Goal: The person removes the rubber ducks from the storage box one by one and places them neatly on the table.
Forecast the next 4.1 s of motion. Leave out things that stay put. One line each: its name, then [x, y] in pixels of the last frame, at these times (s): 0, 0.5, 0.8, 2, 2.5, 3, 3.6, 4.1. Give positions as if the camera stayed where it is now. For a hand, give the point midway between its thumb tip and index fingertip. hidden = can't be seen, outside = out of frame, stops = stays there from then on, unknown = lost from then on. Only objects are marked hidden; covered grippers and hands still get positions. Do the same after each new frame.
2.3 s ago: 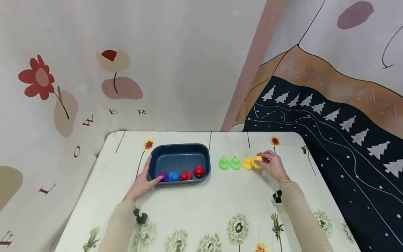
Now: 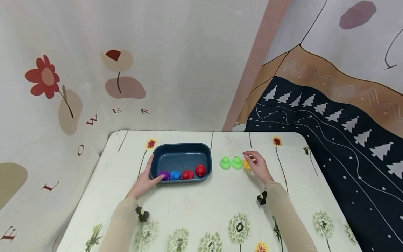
red rubber duck: [200, 170] [200, 170] [200, 170] [201, 171] [198, 169] [200, 163] [210, 161] [221, 167]
right hand: [239, 154] [222, 160] [211, 162] [193, 171] [188, 167] [191, 161] [203, 158] [214, 163]

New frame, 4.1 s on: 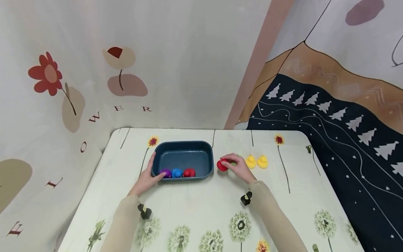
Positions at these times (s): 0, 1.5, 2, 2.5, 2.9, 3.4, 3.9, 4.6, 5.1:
red rubber duck: [222, 165] [230, 174] stops
right hand: [216, 161] [225, 174] [225, 175] [225, 172] [220, 162] [197, 164] [180, 169] [180, 175] [177, 169]

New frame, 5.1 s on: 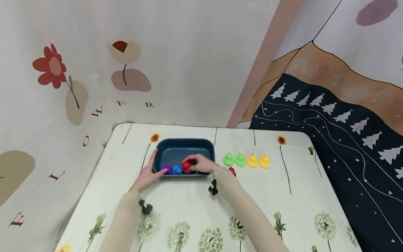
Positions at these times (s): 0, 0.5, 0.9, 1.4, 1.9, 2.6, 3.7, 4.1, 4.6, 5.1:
red rubber duck: [188, 167] [192, 161] [200, 158] [213, 160] [225, 161] [238, 164] [243, 173] stops
right hand: [179, 167] [184, 160] [192, 157] [206, 157] [218, 159] [232, 163] [237, 171] [238, 172] [239, 170] [222, 163]

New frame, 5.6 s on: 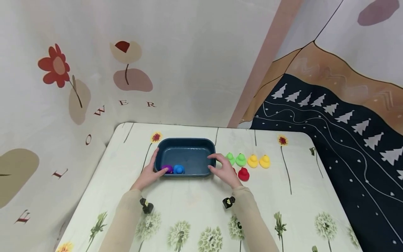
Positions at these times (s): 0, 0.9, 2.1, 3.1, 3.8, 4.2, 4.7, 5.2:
blue rubber duck: [179, 169] [179, 169] [181, 164] [201, 161] [217, 161] [228, 161] [248, 163] [255, 171]
right hand: [203, 162] [175, 166] [174, 164] [194, 160] [208, 159] [220, 158] [242, 158] [249, 165]

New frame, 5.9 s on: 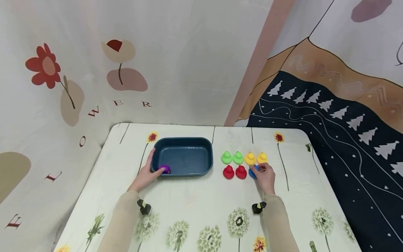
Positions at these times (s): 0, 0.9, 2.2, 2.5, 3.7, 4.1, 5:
purple rubber duck: [166, 169] [166, 169] [166, 169] [166, 169] [163, 169] [165, 170] [175, 162]
right hand: [248, 167] [248, 168] [201, 164] [181, 170] [158, 170] [159, 170] [169, 161]

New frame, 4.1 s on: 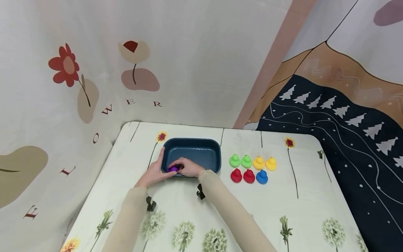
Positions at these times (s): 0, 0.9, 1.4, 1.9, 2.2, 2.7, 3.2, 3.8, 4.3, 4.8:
purple rubber duck: [173, 169] [184, 162] [197, 159] [210, 161] [217, 162] [227, 163] [241, 164] [263, 164] [274, 169] [275, 175]
right hand: [167, 170] [178, 161] [190, 157] [203, 158] [210, 159] [220, 160] [234, 160] [257, 160] [270, 165] [271, 171]

